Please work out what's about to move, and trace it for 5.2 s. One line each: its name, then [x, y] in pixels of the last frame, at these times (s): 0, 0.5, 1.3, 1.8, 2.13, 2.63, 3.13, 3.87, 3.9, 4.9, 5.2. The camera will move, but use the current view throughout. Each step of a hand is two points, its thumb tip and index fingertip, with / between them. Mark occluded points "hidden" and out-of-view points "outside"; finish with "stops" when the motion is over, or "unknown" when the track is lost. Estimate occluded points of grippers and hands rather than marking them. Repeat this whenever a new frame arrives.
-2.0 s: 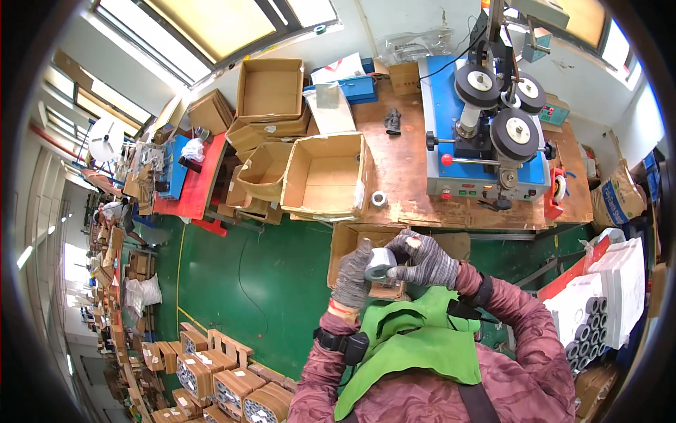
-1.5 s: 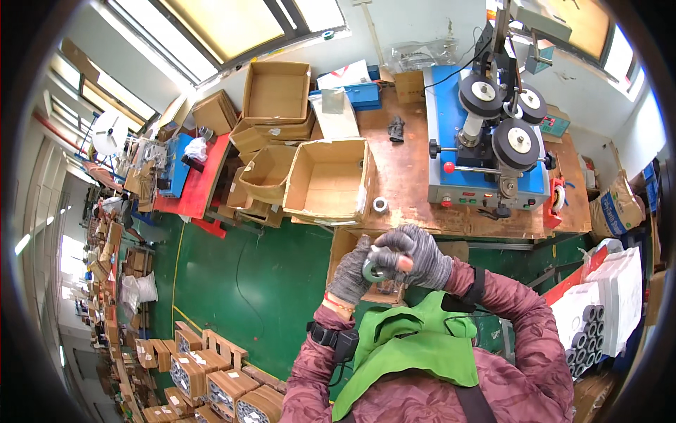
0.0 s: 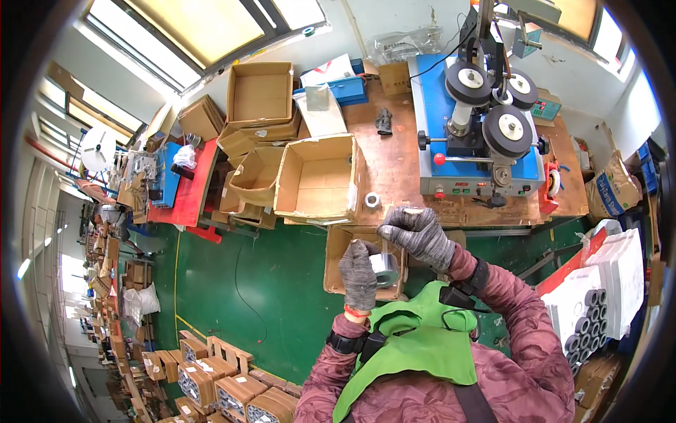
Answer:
tape-wrapped ring core: [383, 269] [380, 270] [377, 274] [381, 276] [377, 267] [383, 274] [386, 280] [427, 244] [432, 243] [494, 242] [503, 242]
left hand: [356, 242]/[374, 254] [351, 243]/[380, 255] [366, 244]/[383, 244] [359, 242]/[381, 251] [353, 249]/[371, 255] [361, 253]/[375, 259] [367, 256]/[379, 264] [431, 252]/[432, 247] [432, 250]/[434, 246] [498, 245]/[493, 243] [507, 245]/[500, 245]
right hand: [385, 234]/[387, 233] [387, 256]/[386, 254] [382, 274]/[373, 261] [383, 273]/[379, 265] [386, 278]/[390, 271] [394, 270]/[393, 265] [392, 271]/[392, 269] [444, 250]/[447, 248] [447, 249]/[450, 247] [548, 204]/[550, 206] [544, 224]/[543, 223]

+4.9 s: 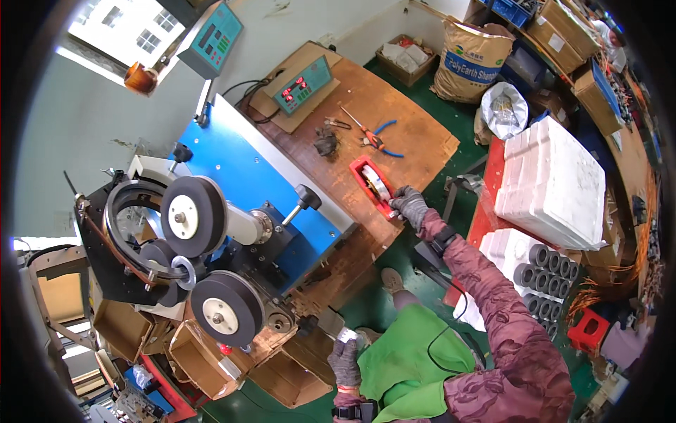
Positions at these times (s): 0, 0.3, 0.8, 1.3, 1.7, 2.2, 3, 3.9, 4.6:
tape-wrapped ring core: [346, 337] [355, 333] [357, 336] [356, 328] [344, 355] [347, 381] [363, 352] [370, 316] [378, 312]
left hand: [352, 342]/[349, 334] [359, 338]/[356, 332] [360, 342]/[356, 334] [358, 335]/[358, 328] [352, 361]/[352, 353] [347, 390]/[343, 388] [339, 370]/[346, 359] [365, 346]/[358, 344] [380, 325]/[369, 310]
right hand: [392, 200]/[398, 196] [404, 230]/[402, 229] [396, 218]/[400, 228] [385, 272]/[388, 277] [361, 361]/[366, 350] [354, 384]/[341, 366] [354, 351]/[357, 340] [374, 314]/[375, 303] [404, 305]/[394, 293]

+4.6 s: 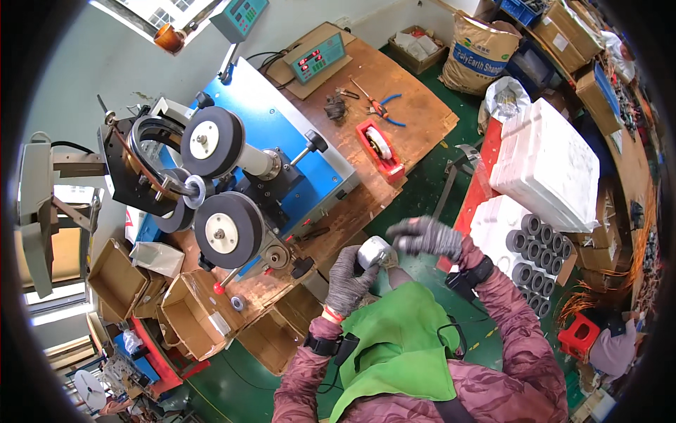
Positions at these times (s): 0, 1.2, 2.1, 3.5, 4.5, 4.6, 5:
tape-wrapped ring core: [374, 253] [362, 254] [363, 262] [195, 312] hidden hidden hidden
left hand: [375, 267]/[366, 251] [365, 262]/[356, 256] [367, 270]/[357, 260] [198, 313]/[199, 308] [221, 320]/[222, 316] [243, 324]/[239, 321] [269, 301]/[270, 294]
right hand: [400, 246]/[390, 236] [400, 178]/[407, 170] [396, 214]/[398, 209] [289, 319]/[290, 315] [369, 276]/[375, 270] [380, 274]/[384, 267] [379, 246]/[384, 238]

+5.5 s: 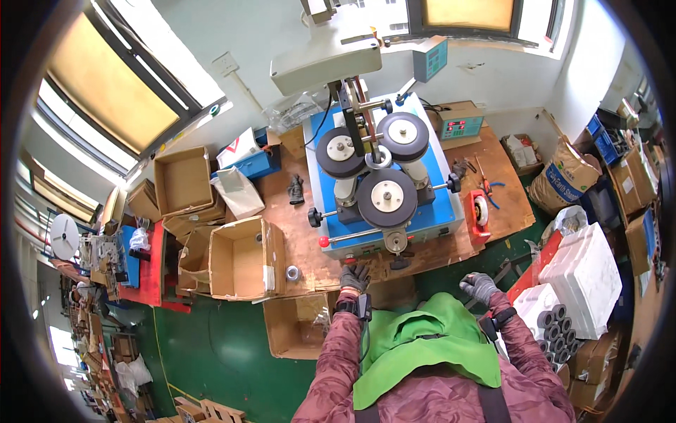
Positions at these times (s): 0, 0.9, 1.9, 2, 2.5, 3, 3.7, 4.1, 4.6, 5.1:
tape-wrapped ring core: [378, 158] [378, 158] [378, 158] [378, 158] [378, 158] [377, 162] [382, 162] [383, 180] [439, 285] hidden
black roller with red-knobbed lever: [387, 197] [387, 197] [387, 197] [387, 197] [387, 197] [379, 210] [343, 246] stops
left hand: [346, 264]/[355, 262] [344, 255]/[360, 254] [339, 261]/[354, 258] [344, 260]/[361, 257] [340, 251]/[325, 237] [343, 267]/[334, 265] [370, 166]/[372, 164] [379, 177]/[382, 174] [437, 289]/[437, 284] [301, 288]/[301, 285]
right hand: [461, 287]/[463, 284] [459, 302]/[462, 301] [461, 305]/[463, 305] [464, 307]/[466, 307] [431, 198]/[427, 205] [388, 169]/[390, 182] [375, 162]/[381, 163] [385, 168]/[386, 163] [434, 261]/[438, 261] [429, 302]/[426, 306]

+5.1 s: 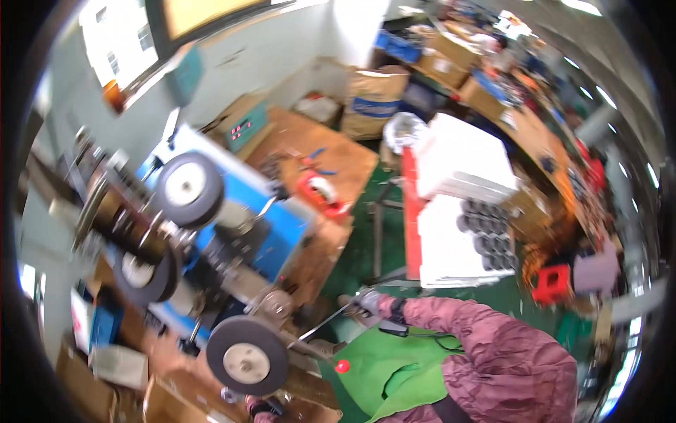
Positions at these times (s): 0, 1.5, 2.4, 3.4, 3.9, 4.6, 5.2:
dark gray ring core: hidden [227, 253] [200, 246] [192, 237] stops
black roller with red-knobbed lever: [247, 360] [247, 360] [247, 360] [234, 284] [242, 261] [235, 274] [235, 274]
left hand: [246, 384]/[242, 380] outside [215, 243]/[202, 224] [252, 361]/[248, 352] [222, 333]/[229, 331] [217, 329]/[218, 332] [192, 372]/[183, 367]
right hand: [355, 302]/[356, 307] [235, 264]/[217, 237] [218, 246]/[188, 220] [222, 227]/[192, 220] [219, 210]/[193, 202] [303, 137]/[292, 127] [111, 150]/[112, 144]

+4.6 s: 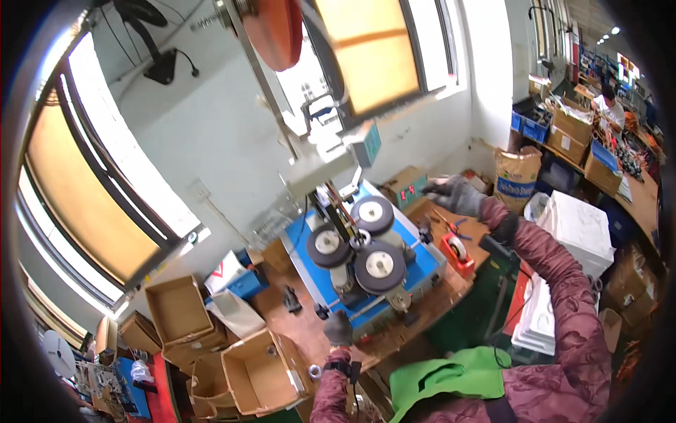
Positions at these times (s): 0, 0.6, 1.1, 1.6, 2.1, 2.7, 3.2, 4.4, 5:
small scissors: hidden hidden hidden hidden hidden hidden hidden [362, 411] outside
left hand: [343, 312]/[342, 315] [316, 318]/[310, 314] [389, 285]/[389, 282] [361, 255]/[358, 253] [352, 250]/[347, 246] [407, 277]/[402, 272] [451, 294]/[444, 285] [372, 415]/[372, 414] outside
right hand: [431, 197]/[427, 191] [352, 179]/[350, 177] [393, 290]/[390, 286] [403, 275]/[400, 271] [364, 230]/[364, 234] [356, 227]/[351, 223] [359, 226]/[356, 223] [353, 232]/[352, 229] [356, 238]/[352, 227]

